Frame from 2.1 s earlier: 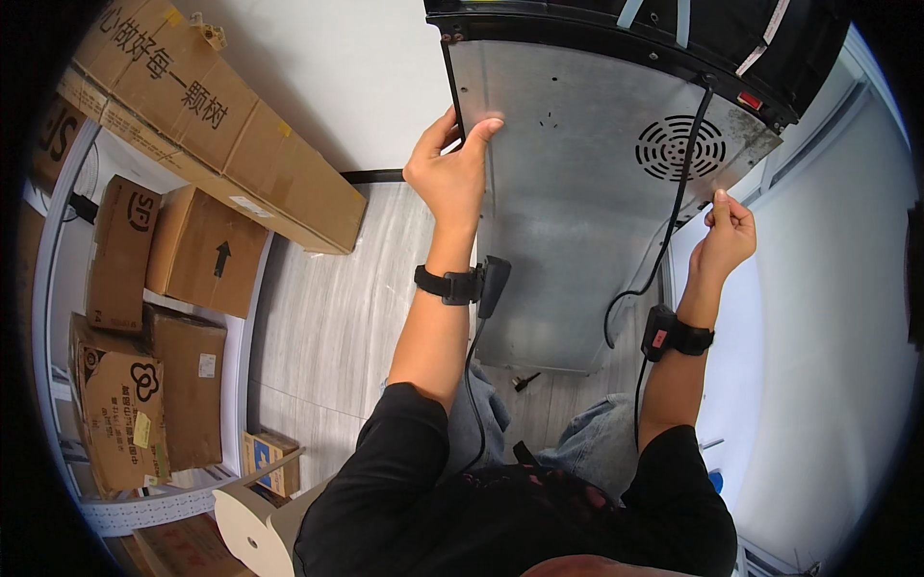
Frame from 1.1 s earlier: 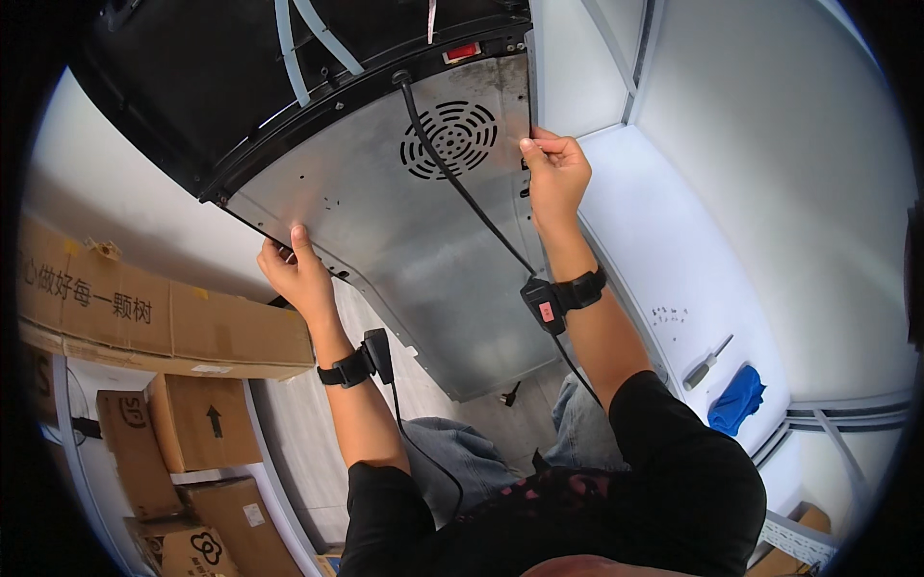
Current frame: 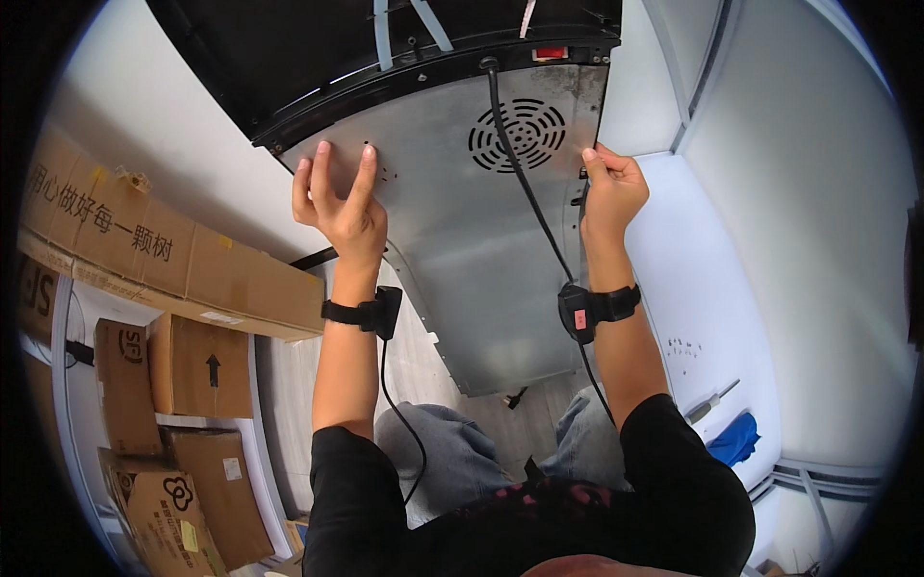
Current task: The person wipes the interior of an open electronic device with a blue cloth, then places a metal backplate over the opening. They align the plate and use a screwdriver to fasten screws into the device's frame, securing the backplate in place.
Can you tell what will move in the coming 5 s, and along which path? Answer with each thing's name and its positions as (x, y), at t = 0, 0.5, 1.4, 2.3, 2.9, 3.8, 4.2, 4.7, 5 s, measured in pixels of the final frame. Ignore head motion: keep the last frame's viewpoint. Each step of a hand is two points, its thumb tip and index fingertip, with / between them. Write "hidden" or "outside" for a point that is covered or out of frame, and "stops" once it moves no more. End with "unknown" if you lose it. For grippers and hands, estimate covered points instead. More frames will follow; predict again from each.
left hand: (368, 176)/(369, 150) (427, 179)/(377, 135) (403, 180)/(305, 184) (393, 177)/(327, 210) (400, 176)/(343, 192) (401, 175)/(303, 178) (399, 174)/(381, 72) (392, 173)/(423, 82) (392, 168)/(435, 86)

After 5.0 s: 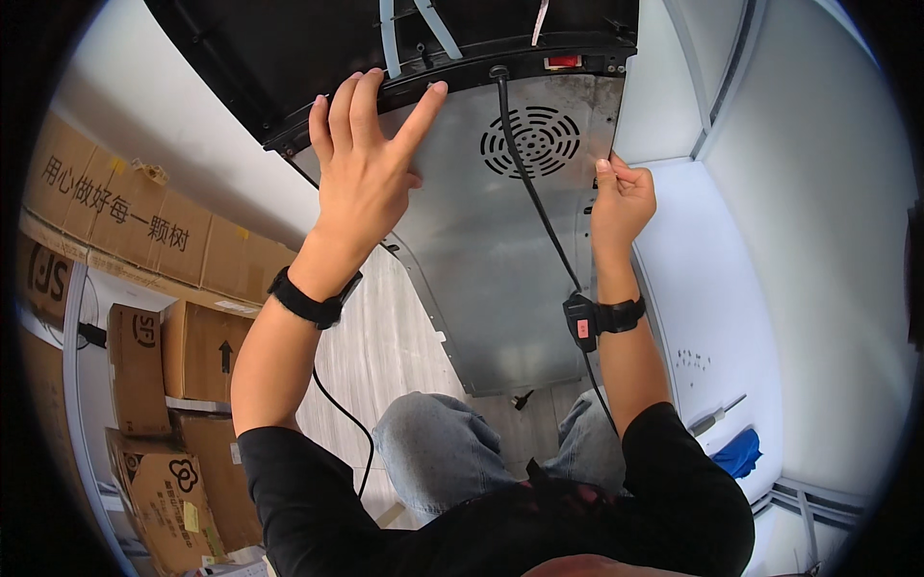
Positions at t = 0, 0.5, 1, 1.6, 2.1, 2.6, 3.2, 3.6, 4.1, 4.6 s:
metal backplate with round vent: (491, 231) (494, 232) (495, 229) (495, 231) (501, 231) (523, 224) (524, 218) (518, 218) stops
left hand: (405, 171)/(447, 91) (405, 173)/(445, 91) (404, 177)/(437, 88) (437, 164)/(448, 67) (485, 144)/(525, 47) (493, 142)/(515, 39) (490, 141)/(516, 39) (488, 143)/(514, 40) (483, 141)/(513, 42) (474, 141)/(515, 45)
right hand: (602, 159)/(611, 171) (600, 157)/(614, 166) (529, 178)/(552, 194) (530, 167)/(548, 183) (530, 171)/(545, 182) (577, 171)/(589, 170) (603, 144)/(612, 140) (604, 134)/(612, 131) stops

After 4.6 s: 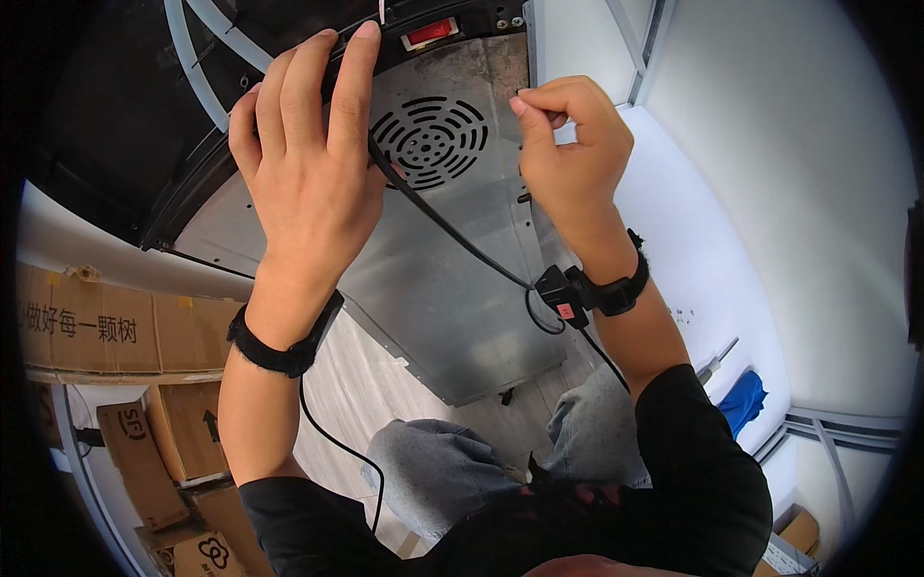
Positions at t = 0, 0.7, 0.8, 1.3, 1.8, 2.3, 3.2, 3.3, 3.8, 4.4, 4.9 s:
small silver screw: (517, 92) (521, 94) (523, 93) (559, 104) (538, 156) (541, 151) hidden hidden hidden hidden hidden
left hand: (364, 159)/(369, 32) (372, 155)/(366, 30) (380, 150)/(364, 27) (388, 138)/(357, 26) (394, 139)/(355, 29) (393, 139)/(348, 27) (395, 137)/(356, 24) (396, 133)/(360, 23) (389, 136)/(365, 27) stops
right hand: (525, 103)/(532, 105) (525, 101)/(533, 102) (526, 100)/(534, 101) (546, 105)/(561, 106) (533, 158)/(544, 160) (537, 155)/(548, 156) (560, 207)/(549, 201) (557, 217)/(548, 210) (525, 245)/(528, 252) (524, 240)/(528, 253) (528, 243)/(534, 262)

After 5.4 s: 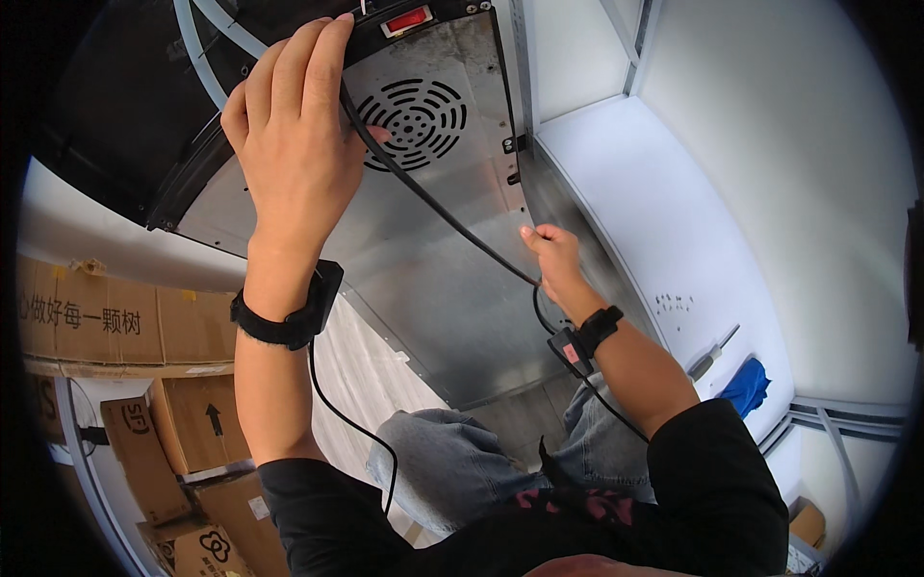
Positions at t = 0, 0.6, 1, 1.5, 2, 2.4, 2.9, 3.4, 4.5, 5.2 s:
metal backplate with round vent: (419, 231) (415, 232) (413, 231) (415, 230) (408, 231) (409, 228) (408, 229) (408, 229) (433, 229) (438, 227)
small silver screw: hidden hidden hidden (539, 140) (491, 71) (490, 68) (490, 70) hidden (495, 71) (495, 71)
right hand: (521, 227)/(526, 244) (520, 227)/(527, 245) (523, 226)/(524, 234) (540, 144)/(535, 135) (498, 77)/(505, 74) (495, 73)/(506, 71) (494, 75)/(512, 80) (488, 65)/(514, 84) (613, 159)/(623, 173) (698, 351)/(713, 360)

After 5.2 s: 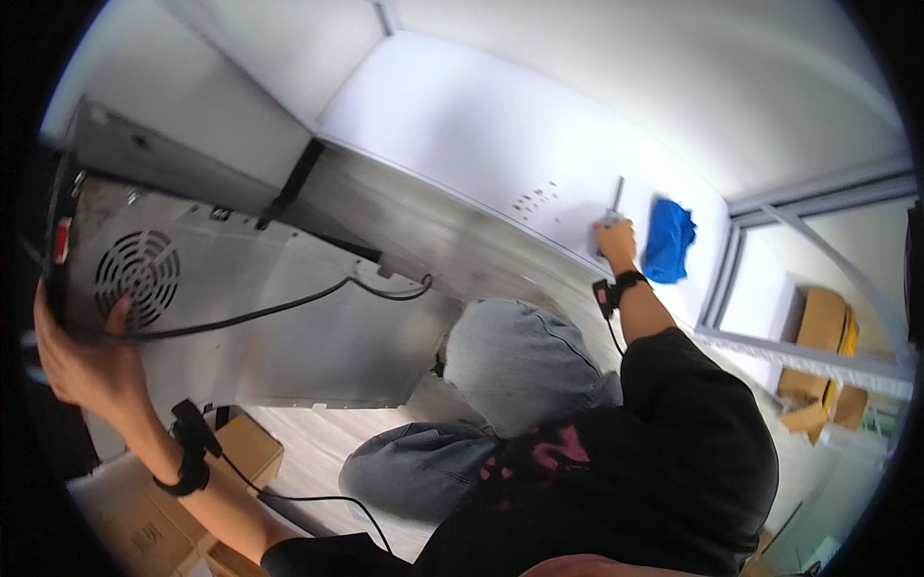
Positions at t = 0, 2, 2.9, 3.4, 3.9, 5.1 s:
metal backplate with round vent: (238, 310) (180, 369) (177, 387) stops
gray-handled screwdriver: (612, 215) (243, 242) (228, 244) (196, 258) (229, 228) (213, 259)
small silver screw: (133, 196) (126, 204) (131, 199) (120, 213) (132, 194) (119, 213)
left hand: (96, 303)/(39, 283) (110, 284)/(49, 253) (87, 297)/(48, 264) (90, 292)/(50, 256) (95, 301)/(46, 253) (87, 295)/(49, 261)
right hand: (600, 225)/(623, 224) (360, 298)/(333, 263) (361, 294)/(371, 234) (326, 303)/(347, 248) (355, 278)/(415, 181) (327, 312)/(374, 211)

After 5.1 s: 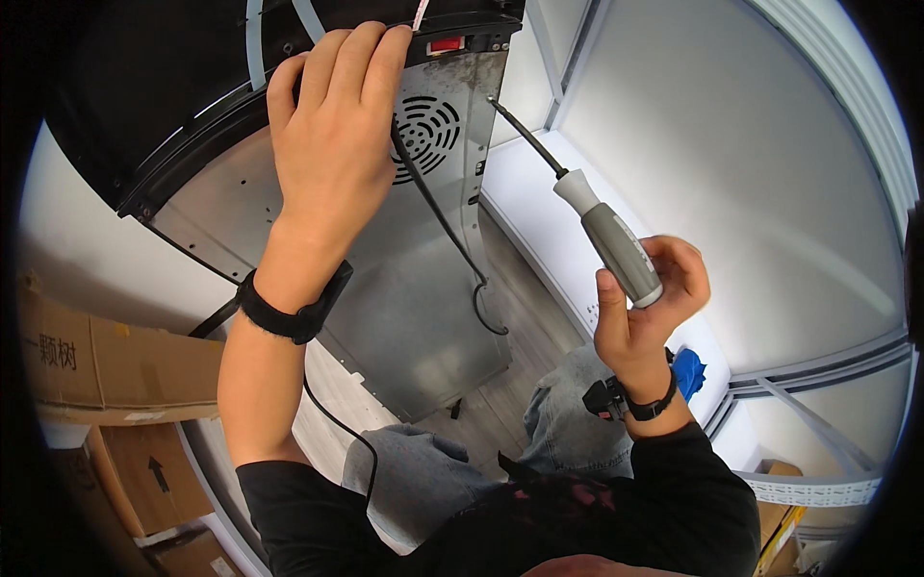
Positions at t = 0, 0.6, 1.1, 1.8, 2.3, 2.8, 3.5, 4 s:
gray-handled screwdriver: (577, 193) (579, 188) (582, 185) (565, 196) (569, 190) (573, 193) (553, 203) (569, 217)
right hand: (609, 264)/(664, 233) (608, 271)/(687, 234) (607, 261)/(670, 228) (600, 259)/(630, 230) (618, 248)/(610, 224) (618, 225)/(600, 221) (601, 223)/(574, 222) (585, 272)/(584, 236)

